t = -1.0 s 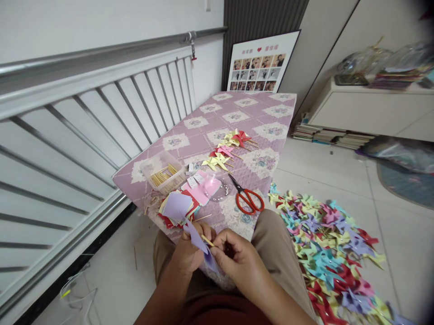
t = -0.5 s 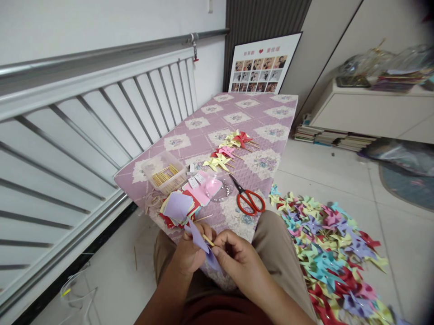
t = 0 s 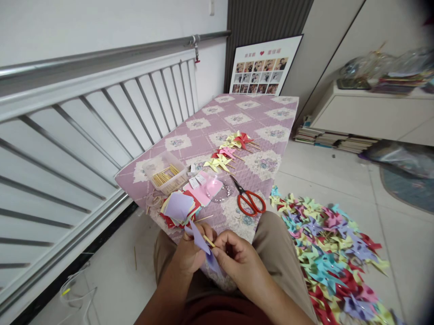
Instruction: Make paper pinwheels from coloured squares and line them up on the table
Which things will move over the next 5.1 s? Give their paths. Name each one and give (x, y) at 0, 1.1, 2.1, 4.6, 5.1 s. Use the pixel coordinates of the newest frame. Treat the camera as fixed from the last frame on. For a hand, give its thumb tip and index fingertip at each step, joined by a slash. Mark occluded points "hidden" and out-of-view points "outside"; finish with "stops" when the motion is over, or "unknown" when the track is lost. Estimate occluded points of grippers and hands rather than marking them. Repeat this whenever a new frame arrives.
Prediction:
purple paper pinwheel on a stick: (204, 247) (212, 241) (202, 213) (240, 147) (233, 147)
left hand: (203, 242)/(199, 244) (208, 235)/(206, 235) (203, 210)/(204, 210) unknown
right hand: (212, 248)/(219, 254) (217, 245)/(223, 253) (223, 243)/(230, 244) (263, 162)/(263, 161) (232, 205)/(232, 201)

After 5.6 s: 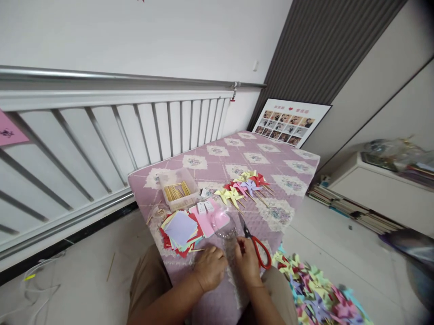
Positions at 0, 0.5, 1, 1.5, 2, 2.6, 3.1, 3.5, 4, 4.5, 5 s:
purple paper square: (180, 227) (180, 227) (184, 226) (184, 224) (178, 218) (178, 218) (188, 225) (219, 263) (218, 267) stops
left hand: (224, 268)/(223, 267) (218, 263)/(220, 263) (187, 240)/(183, 224) (185, 237)/(183, 225) (182, 227)/(184, 224) (174, 221)/(177, 221) (183, 234)/(188, 230) (208, 273)/(215, 270) (208, 274)/(214, 271) (206, 274)/(203, 249) (215, 268)/(217, 264)
right hand: (236, 242)/(235, 239) (228, 246)/(226, 245) (227, 245)/(226, 245) (227, 245)/(225, 245) (227, 245)/(225, 245) (227, 245)/(225, 245) (227, 244)/(225, 244) (228, 246)/(226, 245) (233, 268)/(226, 269) (224, 272)/(223, 267) (226, 270)/(221, 265)

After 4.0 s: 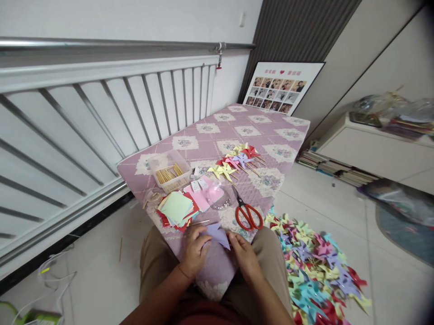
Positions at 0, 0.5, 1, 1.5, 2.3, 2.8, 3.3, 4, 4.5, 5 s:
purple paper square: (216, 235) (218, 236) (217, 236) (213, 233) (212, 230) (212, 231) (211, 232) (205, 227) (208, 232) (209, 233)
red-handled scissors: (244, 209) (244, 209) (244, 209) (244, 209) (244, 209) (247, 221) (246, 240) (244, 286) (238, 287) (237, 286)
left hand: (208, 241)/(213, 238) (206, 242)/(201, 222) (213, 236)/(215, 232) (211, 231)/(211, 230) (207, 227)/(206, 226) unknown
right hand: (230, 234)/(224, 235) (222, 238)/(221, 234) (223, 236)/(219, 233) (219, 239)/(218, 241) (247, 217)/(245, 210) (249, 226)/(251, 217) unknown

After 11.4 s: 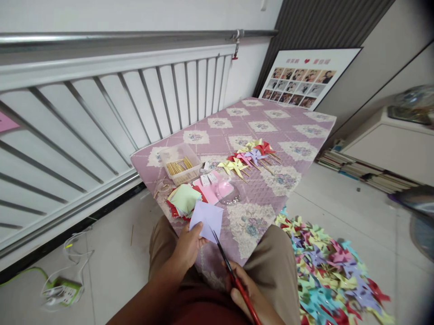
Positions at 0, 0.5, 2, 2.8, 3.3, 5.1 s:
right hand: (233, 289)/(222, 263) (226, 283)/(222, 263) (230, 278)/(221, 267) (230, 278)/(221, 266) (229, 281)/(220, 266) unknown

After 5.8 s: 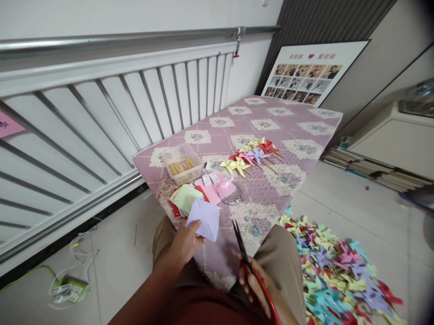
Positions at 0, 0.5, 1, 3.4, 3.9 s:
purple paper square: (204, 219) (224, 257) (227, 243) (210, 221) (212, 225)
red-handled scissors: (248, 266) (252, 247) (250, 250) hidden hidden
right hand: (248, 274)/(236, 258) (244, 250)/(241, 237) (237, 246)/(237, 235) unknown

